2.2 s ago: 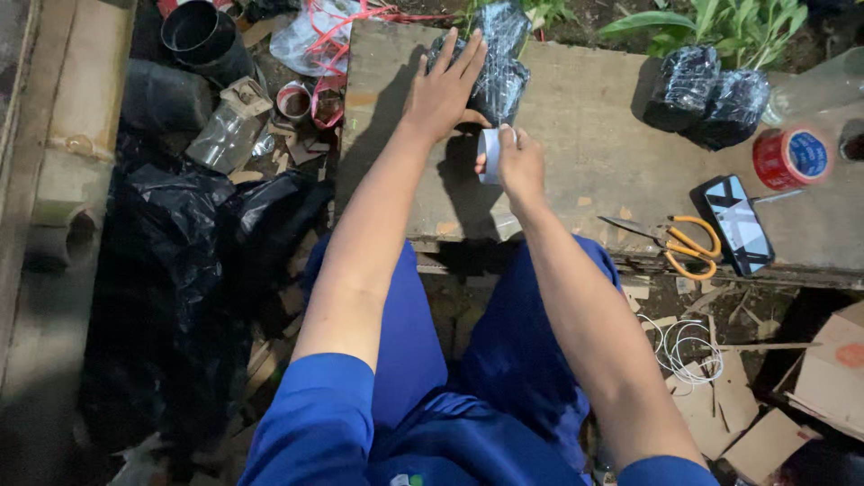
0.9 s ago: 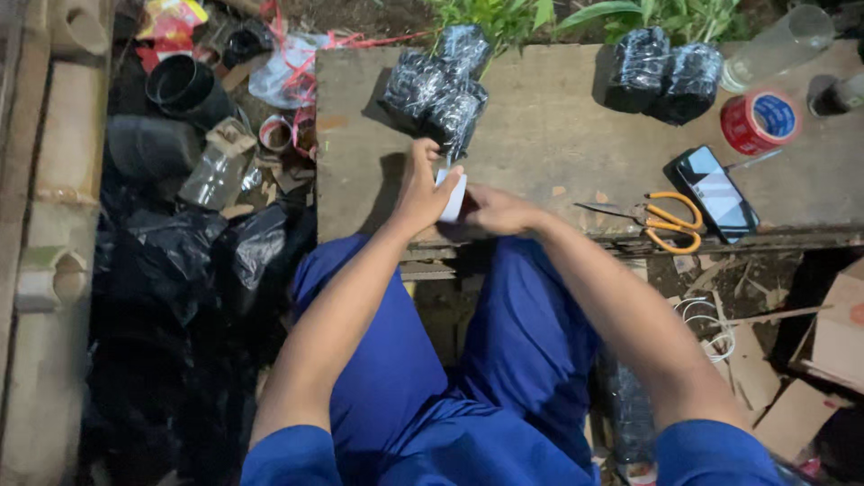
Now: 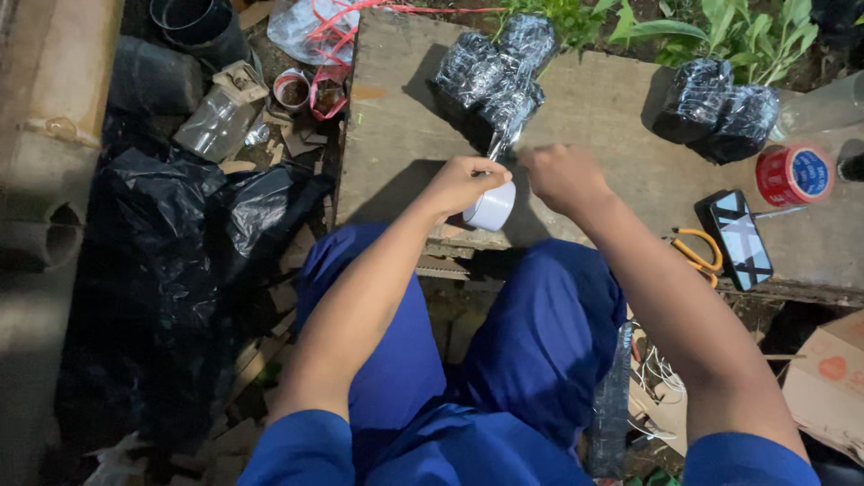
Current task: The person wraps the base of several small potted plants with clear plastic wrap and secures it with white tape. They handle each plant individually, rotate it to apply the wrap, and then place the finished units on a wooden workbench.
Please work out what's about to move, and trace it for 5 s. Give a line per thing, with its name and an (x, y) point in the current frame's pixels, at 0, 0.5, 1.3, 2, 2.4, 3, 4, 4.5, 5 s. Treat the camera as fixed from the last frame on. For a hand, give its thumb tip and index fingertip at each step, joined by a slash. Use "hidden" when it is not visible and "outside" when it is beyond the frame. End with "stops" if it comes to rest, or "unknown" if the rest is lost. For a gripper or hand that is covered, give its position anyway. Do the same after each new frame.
bundle of seedlings with black wrapped bases: (495, 74) (503, 75) (493, 106) (435, 122) (427, 121) (480, 111) (460, 134) (455, 136) (476, 142)
white tape roll: (490, 203) (477, 210) (441, 63) (367, 66) (390, 70) (430, 77) (387, 96) (375, 82) (507, 204)
thin metal cutter blade: (512, 154) hidden hidden (568, 206) stops
left hand: (505, 179)/(504, 182) (499, 194)/(497, 196) (424, 16)/(431, 18) (331, 52)/(343, 40) (368, 56)/(386, 45) (404, 90)/(419, 69) (423, 98)/(349, 86) (403, 103)/(335, 74) (507, 197)/(513, 172)
right hand: (532, 165)/(527, 159) (499, 132)/(491, 84) (511, 120)/(504, 121) (437, 194)/(478, 132) (432, 193)/(465, 139) (492, 176)/(510, 127) (472, 157)/(503, 135) (451, 206)/(488, 159) (484, 233)/(510, 179)

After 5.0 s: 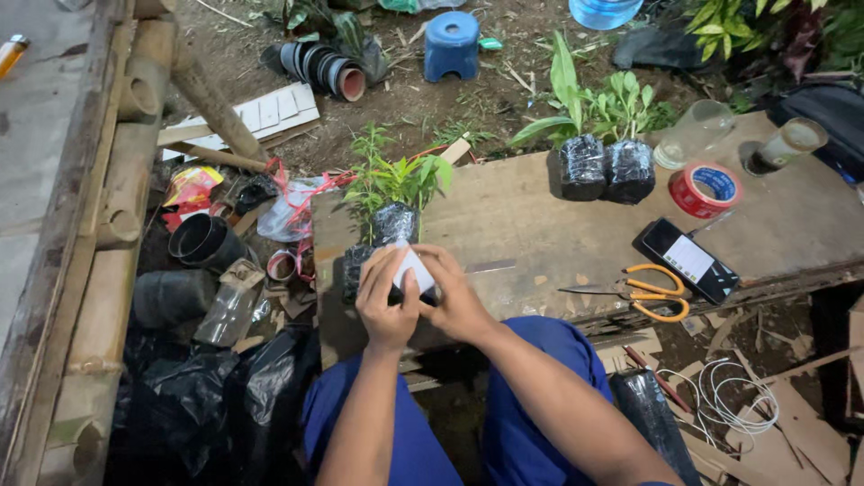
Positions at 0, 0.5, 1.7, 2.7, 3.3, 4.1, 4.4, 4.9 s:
bundle of seedlings with black wrapped bases: (389, 238) (397, 226) (409, 223) (379, 226) (390, 230) (397, 207) (401, 210) (405, 203)
white tape roll: (412, 273) (396, 267) (402, 260) (380, 259) (375, 262) (410, 250) (406, 257) (402, 245)
left hand: (406, 267)/(399, 248) (366, 245)/(369, 239) (369, 242)/(369, 242) (348, 238)/(350, 234) (338, 243)/(341, 238) (359, 234)/(370, 235) (367, 236)/(370, 236) (373, 214)/(375, 216)
right hand: (410, 301)/(410, 253) (407, 298)/(418, 276) (418, 295)/(419, 249) (407, 298)/(397, 240) (415, 292)/(406, 263) (418, 278)/(418, 239) (405, 298)/(412, 248) (409, 280)/(422, 218)

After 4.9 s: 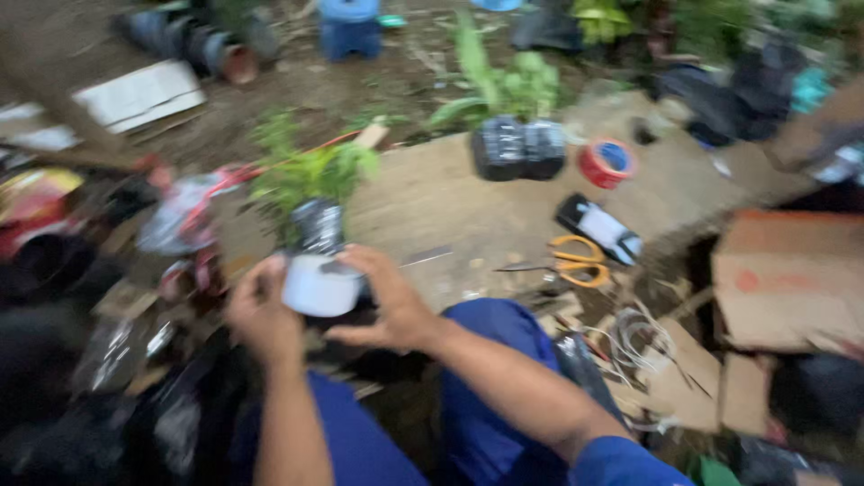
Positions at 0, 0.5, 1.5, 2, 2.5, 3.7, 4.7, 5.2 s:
bundle of seedlings with black wrapped bases: (319, 238) (261, 282) (253, 286) (260, 282) (287, 279) (248, 289) (211, 289) (293, 266)
white tape roll: (321, 285) (294, 312) (276, 293) (273, 302) (313, 286) (238, 267) (280, 282) (307, 269)
left hand: (280, 252)/(282, 252) (203, 295)/(214, 294) (198, 284)/(213, 294) (209, 287)/(212, 296) (258, 267)/(219, 261) (152, 295)/(146, 256) (223, 288)/(175, 260) (266, 302)/(252, 261)
right hand: (336, 327)/(343, 254) (303, 308)/(319, 302) (280, 284)/(298, 288) (270, 292)/(297, 291) (303, 273)/(327, 274) (216, 265)/(247, 269) (316, 233)/(308, 243) (346, 251)/(351, 226)

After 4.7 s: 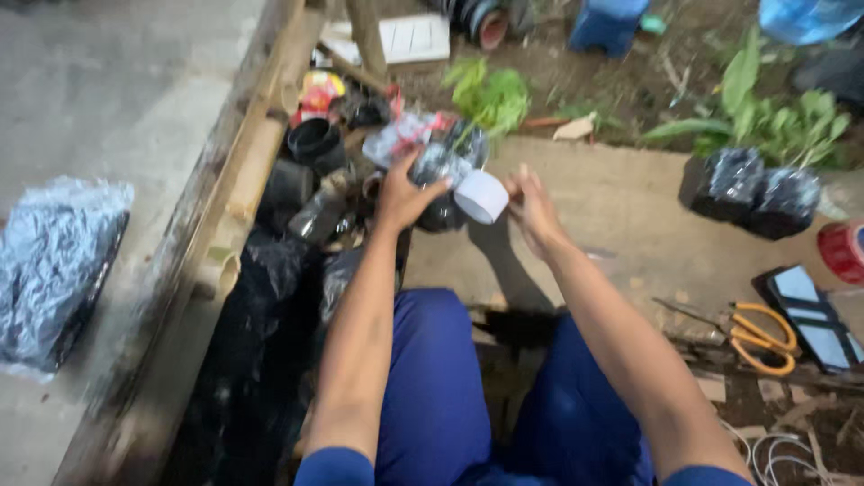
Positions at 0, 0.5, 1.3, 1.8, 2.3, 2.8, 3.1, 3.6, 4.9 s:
bundle of seedlings with black wrapped bases: (447, 170) (509, 180) (498, 178) (501, 191) (496, 188) (492, 202) (482, 184) (482, 184) (474, 178)
white tape roll: (481, 196) (512, 191) (538, 207) (516, 246) (499, 278) (510, 291) (508, 262) (505, 252) (528, 343)
thin metal cutter blade: (598, 252) (598, 252) (598, 252) (598, 252) (598, 252) (573, 242) (561, 237) stops
left hand: (448, 177)/(426, 143) (470, 203)/(477, 166) (507, 222)/(447, 165) (504, 214)/(455, 165) (502, 183)/(475, 156) (524, 256)/(498, 213) (524, 278)/(505, 243) (510, 252)/(492, 234) (532, 347)/(548, 322)
right hand: (525, 170)/(512, 177) (546, 193)/(560, 175) (529, 189)/(538, 199) (519, 226)/(537, 232) (498, 260)/(498, 267) (569, 262)/(559, 242) (583, 243)/(582, 226) (577, 235)/(571, 222) (502, 226)/(457, 182)

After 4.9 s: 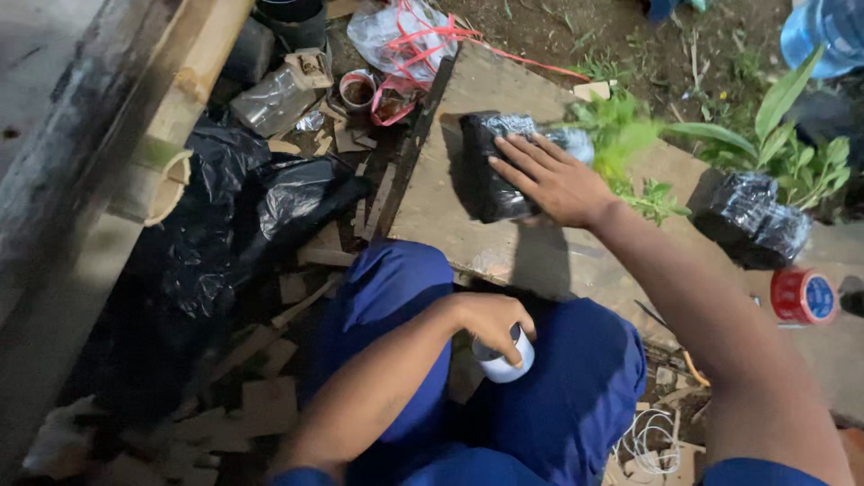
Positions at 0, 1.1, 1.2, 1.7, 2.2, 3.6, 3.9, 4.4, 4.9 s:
bundle of seedlings with black wrapped bases: (516, 159) (531, 152) (531, 152) (567, 158) (592, 175) (527, 161) (520, 178) (505, 167) (504, 186)
white tape roll: (504, 354) (532, 214) (525, 197) (541, 203) hidden (552, 211) (590, 208) (510, 213) (527, 233)
left hand: (511, 362)/(528, 335) (464, 100)/(457, 99) (460, 100)/(455, 102) (556, 131)/(513, 113) (565, 199)/(539, 111) (529, 169)/(497, 141) (508, 173)/(501, 160) (516, 167)/(470, 140) (513, 185)/(490, 162)
right hand: (523, 224)/(495, 156) (529, 212)/(532, 218) (521, 190)/(530, 204) (546, 186)/(537, 209) (519, 220)/(533, 228) (541, 206)/(538, 216) (584, 189)/(584, 195) (512, 203)/(500, 210) (520, 225)/(516, 241)

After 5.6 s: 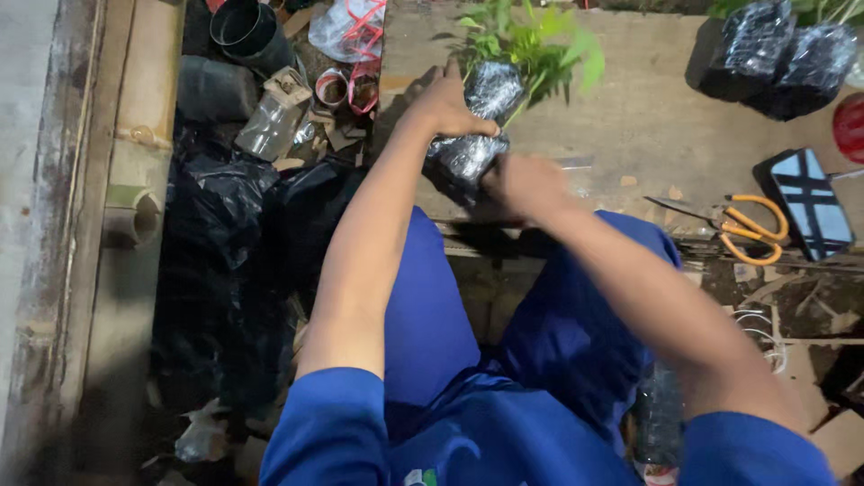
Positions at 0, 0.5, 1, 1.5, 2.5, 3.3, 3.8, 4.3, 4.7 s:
bundle of seedlings with black wrapped bases: (475, 124) (462, 112) (454, 126) (454, 126) (454, 126) (494, 142) (486, 137) (541, 195) (557, 196)
white tape roll: (487, 194) (487, 209) (484, 207) (511, 206) (528, 280) (689, 181) stops
thin metal cutter blade: (574, 163) (574, 163) (518, 162) (469, 162) (570, 202) (565, 190) (565, 190) hidden hidden
left hand: (494, 135)/(446, 55) (480, 113)/(427, 71) (475, 201)/(462, 187) (492, 198)/(459, 197) (551, 298)/(554, 245) (472, 111)/(444, 97) (449, 135)/(421, 109) (527, 238)/(506, 153) (518, 249)/(504, 165)
right hand: (491, 177)/(507, 177) (477, 198)/(487, 196) (528, 185)/(510, 170) (516, 165)/(498, 159) (559, 229)/(551, 219) (534, 181)/(511, 191) (477, 177)/(509, 155) (639, 152)/(604, 120) (589, 201)/(608, 149)

